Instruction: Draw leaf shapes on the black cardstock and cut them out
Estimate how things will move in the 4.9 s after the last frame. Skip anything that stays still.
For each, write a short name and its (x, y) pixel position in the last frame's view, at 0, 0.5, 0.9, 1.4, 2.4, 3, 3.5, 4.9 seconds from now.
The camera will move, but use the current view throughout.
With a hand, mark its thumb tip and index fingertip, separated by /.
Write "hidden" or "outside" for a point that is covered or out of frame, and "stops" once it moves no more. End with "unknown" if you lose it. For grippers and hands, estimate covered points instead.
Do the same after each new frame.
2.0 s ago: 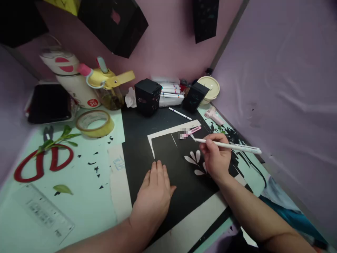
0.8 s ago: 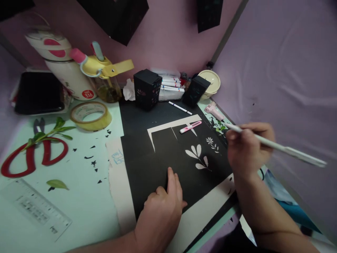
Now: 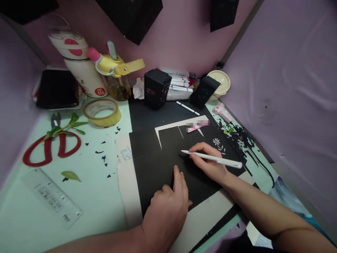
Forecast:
white pen: (211, 158) (206, 159) (221, 155) (214, 156) (226, 158) (225, 158) (208, 159) (210, 158)
left hand: (184, 199)/(181, 174) (184, 198)/(182, 175) (185, 200)/(183, 177) (198, 219)/(195, 205) (214, 242)/(208, 233) (203, 216)/(203, 196) (204, 222)/(198, 191) (202, 215)/(199, 193)
right hand: (191, 154)/(190, 153) (188, 157)/(189, 161) (198, 149)/(197, 147) (192, 153)/(193, 157) (203, 151)/(204, 153) (203, 151)/(203, 154) (188, 157)/(186, 157) (191, 155)/(189, 157)

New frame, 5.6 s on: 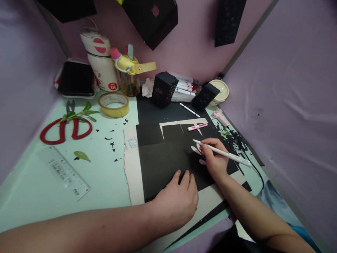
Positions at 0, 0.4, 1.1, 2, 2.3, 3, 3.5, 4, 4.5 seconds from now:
white pen: (221, 153) (215, 142) (207, 143) (205, 145) (206, 145) (206, 145) (205, 146) (207, 145) (214, 137)
left hand: (196, 201)/(196, 185) (196, 201)/(196, 185) (198, 200)/(190, 167) stops
right hand: (205, 143)/(202, 143) (196, 142)/(196, 146) (189, 142)/(190, 145) (188, 144)/(191, 149) (189, 143)/(190, 148) (189, 144)/(194, 149) (188, 145)/(191, 150) (191, 143)/(194, 149) (196, 136)/(197, 139)

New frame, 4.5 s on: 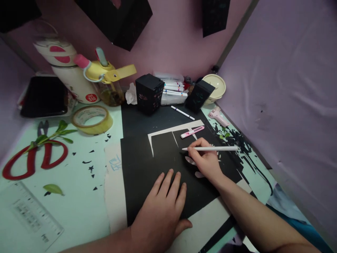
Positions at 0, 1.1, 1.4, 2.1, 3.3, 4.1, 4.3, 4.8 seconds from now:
white pen: (210, 148) (204, 154) (203, 154) (204, 155) (207, 156) (205, 157) (218, 155) (223, 150)
right hand: (189, 148)/(191, 151) (185, 150)/(187, 157) (185, 151)/(187, 157) (186, 150)/(187, 157) (187, 153)/(191, 160) (186, 155)/(191, 161) (197, 148)/(197, 153) (203, 142)/(202, 140)

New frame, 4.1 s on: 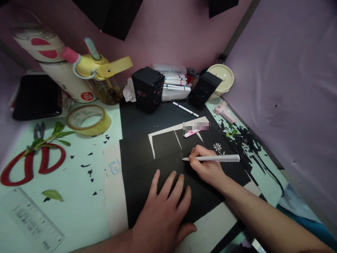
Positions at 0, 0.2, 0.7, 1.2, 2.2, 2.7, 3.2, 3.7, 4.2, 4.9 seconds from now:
white pen: (211, 159) (226, 158) (231, 153) (201, 154) (202, 161) (202, 161) (201, 161) (203, 161) (213, 168) (194, 161)
right hand: (189, 157)/(195, 164) (201, 150)/(202, 156) (208, 143)/(207, 141) (180, 153)/(180, 155) (181, 156)/(185, 161) (181, 158)/(186, 163) (179, 158)/(182, 162) (181, 158)/(187, 163) (191, 155)/(190, 151) (173, 159)/(177, 164)

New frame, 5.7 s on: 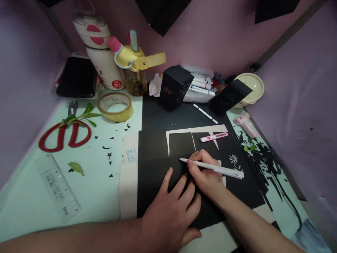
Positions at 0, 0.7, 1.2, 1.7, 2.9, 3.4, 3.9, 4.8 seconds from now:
white pen: (211, 167) (211, 169) (212, 170) (214, 170) (213, 166) (214, 167) (214, 168) (226, 172)
right hand: (189, 161)/(193, 167) (189, 161)/(193, 168) (189, 164)/(194, 170) (189, 163)/(196, 171) (191, 161)/(194, 168) (191, 162)/(195, 168) (191, 162)/(196, 169) (198, 162)/(198, 163)

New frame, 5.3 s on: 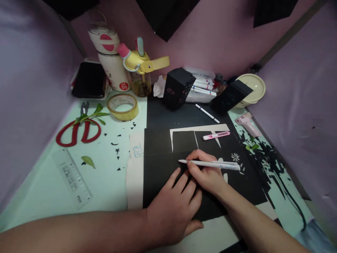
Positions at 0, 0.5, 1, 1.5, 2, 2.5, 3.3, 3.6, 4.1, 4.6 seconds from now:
white pen: (209, 164) (208, 164) (209, 164) (210, 163) (208, 166) (207, 167) (223, 166) (230, 167) (234, 173) (211, 172)
left hand: (205, 226)/(201, 186) (206, 227)/(202, 188) (205, 227)/(202, 187) (205, 225)/(203, 186) (205, 225)/(202, 186) (204, 226)/(202, 187) (205, 227)/(201, 187) (211, 232)/(200, 196) (212, 233)/(201, 201) (207, 230)/(195, 194)
right hand: (189, 161)/(188, 164) (188, 160)/(186, 164) (188, 160)/(188, 165) (190, 161)/(191, 167) (188, 162)/(187, 166) (187, 162)/(187, 167) (198, 157)/(198, 161) (204, 155)/(202, 155) (204, 161)/(204, 163) (189, 166)/(187, 168)

